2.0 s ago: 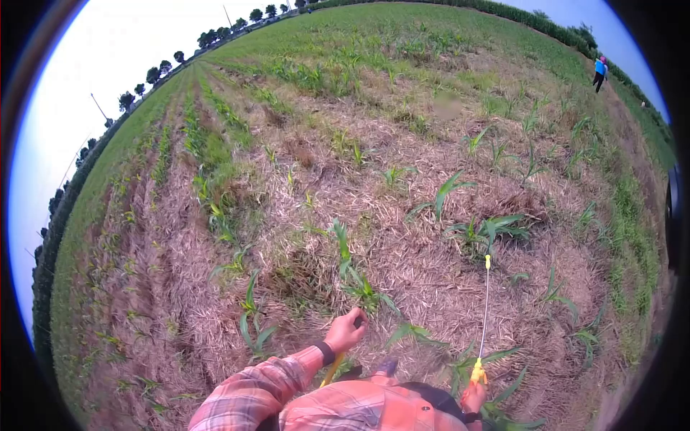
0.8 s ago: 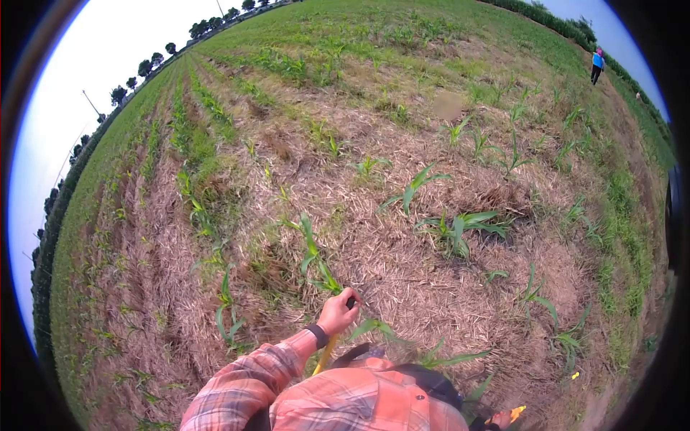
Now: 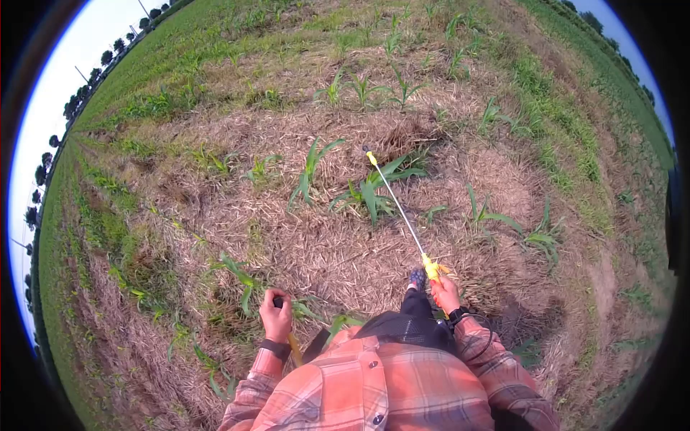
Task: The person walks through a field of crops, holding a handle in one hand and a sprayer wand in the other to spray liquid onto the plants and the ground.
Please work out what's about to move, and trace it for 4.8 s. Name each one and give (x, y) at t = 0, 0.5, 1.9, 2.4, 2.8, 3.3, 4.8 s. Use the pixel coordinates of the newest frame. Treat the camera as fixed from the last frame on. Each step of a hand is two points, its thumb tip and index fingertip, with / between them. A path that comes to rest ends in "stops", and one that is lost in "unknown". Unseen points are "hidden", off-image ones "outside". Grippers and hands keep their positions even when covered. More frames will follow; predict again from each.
yellow and metal sprayer wand: (410, 226) (523, 226) (461, 116) (540, 135) (548, 140) (488, 88) (500, 60)
yellow pump handle with black grip: (289, 334) (375, 232) (403, 118) (441, 93) (447, 84) (433, 63) (448, 37)
left hand: (286, 298)/(283, 297) (381, 198)/(379, 196) (398, 99)/(394, 98) (439, 80)/(437, 80) (445, 75)/(444, 73) (431, 56)/(429, 56) (443, 34)/(442, 33)
right hand: (433, 280)/(433, 288) (514, 262)/(512, 268) (486, 148)/(487, 153) (536, 157)/(534, 161) (543, 158)/(541, 161) (502, 107)/(502, 112) (504, 72)/(504, 74)

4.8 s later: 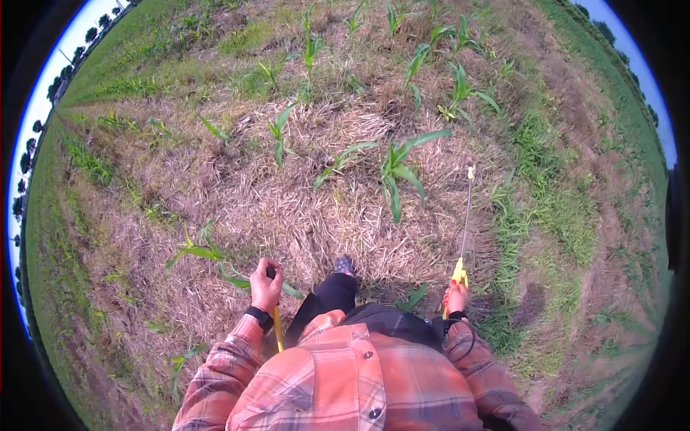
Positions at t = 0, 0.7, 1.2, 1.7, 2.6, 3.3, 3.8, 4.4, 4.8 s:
yellow and metal sprayer wand: (465, 235) (362, 164) (485, 155) (492, 148) (255, 121) (297, 50) (347, 22) (234, 61) (192, 101)
yellow pump handle with black grip: (275, 308) (231, 260) (295, 191) (281, 163) (194, 146) (225, 93) (208, 53) (183, 109) (146, 108)
left hand: (279, 270)/(276, 268) (229, 218)/(224, 218) (295, 153)/(291, 151) (273, 131)/(269, 129) (191, 132)/(187, 132) (219, 83)/(216, 83) (202, 49)/(199, 50) (180, 101)/(177, 103) (144, 106)/(140, 108)
right hand: (454, 280)/(451, 285) (404, 217)/(406, 223) (475, 189)/(475, 195) (483, 170)/(481, 176) (307, 106)/(310, 108) (326, 63)/(330, 67) (356, 39)/(357, 42) (259, 61)/(266, 63) (227, 75)/(231, 78)

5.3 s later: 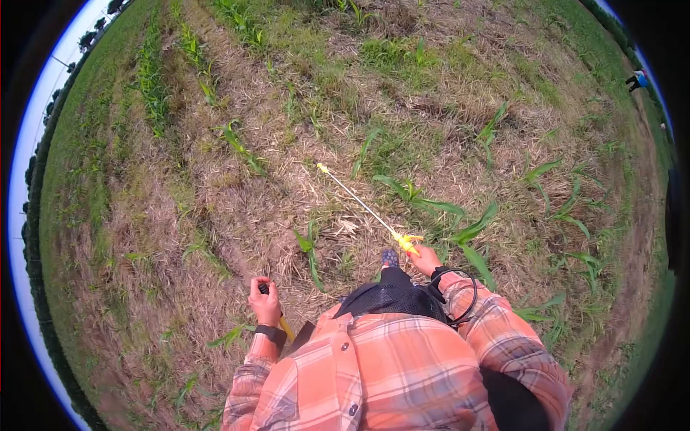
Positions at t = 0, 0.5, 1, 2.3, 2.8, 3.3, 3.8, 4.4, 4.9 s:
yellow and metal sprayer wand: (372, 212) (489, 179) (404, 140) (339, 99) (386, 63) (302, 61) (227, 99) (255, 55) (297, 26)
yellow pump handle with black grip: (278, 315) (278, 295) (252, 237) (235, 161) (216, 131) (190, 130) (180, 128) (184, 88) (185, 81)
left hand: (271, 284)/(268, 283) (267, 256)/(263, 256) (245, 205)/(242, 205) (227, 142)/(225, 142) (214, 115)/(209, 115) (187, 119)/(182, 118) (177, 120)/(173, 120) (181, 81)/(179, 81) (184, 75)/(182, 75)
right hand: (409, 253)/(412, 251) (484, 215)/(483, 224) (422, 182)/(424, 188) (367, 124)/(372, 129) (390, 89)/(388, 95) (317, 80)/(320, 85) (262, 89)/(267, 89) (275, 63)/(279, 67) (299, 42)/(299, 47)

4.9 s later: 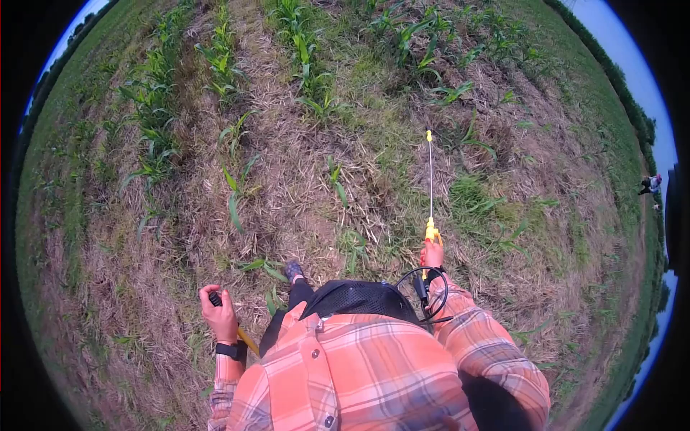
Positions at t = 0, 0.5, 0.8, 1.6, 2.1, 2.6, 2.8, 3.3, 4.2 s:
yellow and metal sprayer wand: (431, 194) (357, 171) (291, 166) (267, 138) (347, 98) (369, 86) (339, 79) (259, 82) (256, 58)
yellow pump handle with black grip: (235, 328) (187, 290) (175, 276) (177, 206) (195, 155) (193, 135) (182, 120) (164, 109) (179, 71)
left hand: (223, 291)/(218, 290) (180, 258)/(175, 257) (168, 247)/(163, 246) (174, 179)/(170, 179) (196, 133)/(192, 131) (193, 117)/(190, 115) (184, 104)/(181, 102) (168, 96)/(165, 95) (182, 62)/(179, 61)
right hand: (427, 238)/(424, 249) (363, 214)/(362, 222) (317, 209)/(321, 215) (302, 165)/(308, 167) (355, 132)/(354, 140) (364, 118)/(362, 123) (338, 108)/(337, 115) (277, 100)/(283, 105) (279, 70)/(283, 74)

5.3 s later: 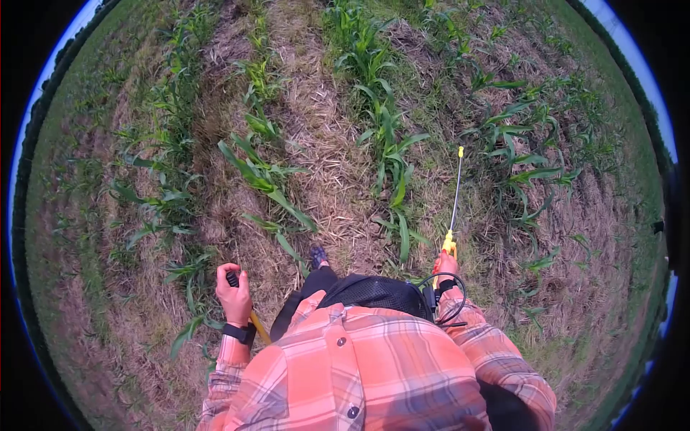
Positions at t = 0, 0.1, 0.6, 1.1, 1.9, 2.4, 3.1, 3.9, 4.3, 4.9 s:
yellow and metal sprayer wand: (454, 207) (435, 191) (317, 162) (286, 144) (402, 89) (396, 70) (279, 63) (333, 30) (374, 18) (364, 6)
yellow pump handle with black grip: (249, 311) (237, 298) (198, 261) (195, 211) (219, 133) (205, 101) (194, 83) (226, 28) (240, 15) (230, 9)
left hand: (241, 273)/(236, 270) (231, 261)/(226, 259) (195, 225)/(191, 223) (191, 180)/(186, 178) (221, 108)/(217, 106) (209, 84)/(206, 81) (199, 70)/(196, 69) (227, 21)/(225, 19) (241, 9)/(239, 7) (232, 4)/(230, 3)
right hand: (443, 251)/(438, 254) (428, 239)/(425, 245) (352, 208)/(354, 215) (332, 175)/(336, 176) (403, 130)/(400, 137) (392, 102)/(388, 108) (314, 76)/(319, 80) (351, 49)/(356, 54) (378, 38)/(377, 43) (363, 23)/(362, 28)

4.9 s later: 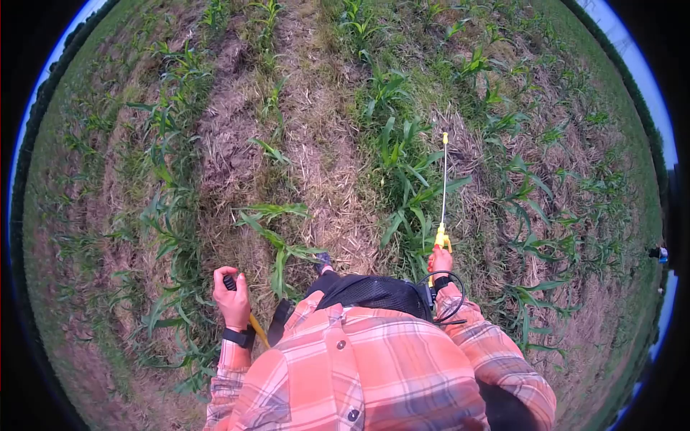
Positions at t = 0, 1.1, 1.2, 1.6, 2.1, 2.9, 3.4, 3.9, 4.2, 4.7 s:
yellow and metal sprayer wand: (444, 196) (319, 146) (332, 135) (427, 120) (431, 107) (278, 70) (289, 62) (372, 47) (409, 43) (358, 25)
yellow pump handle with black grip: (248, 315) (229, 201) (236, 192) (242, 152) (244, 117) (202, 92) (227, 78) (249, 37) (235, 5) (247, 33)
left hand: (240, 275)/(234, 273) (227, 169)/(222, 165) (236, 162)/(231, 158) (243, 123)/(239, 122) (248, 95)/(246, 94) (208, 77)/(204, 77) (229, 65)/(227, 64) (253, 27)/(250, 26) (233, 1)/outside (250, 25)/(248, 24)
right hand: (437, 244)/(435, 253) (361, 182)/(364, 183) (370, 176)/(374, 178) (424, 157)/(422, 164) (421, 136)/(419, 143) (314, 83)/(320, 88) (323, 74)/(327, 79) (379, 69)/(381, 75) (402, 62)/(400, 66) (361, 43)/(361, 47)

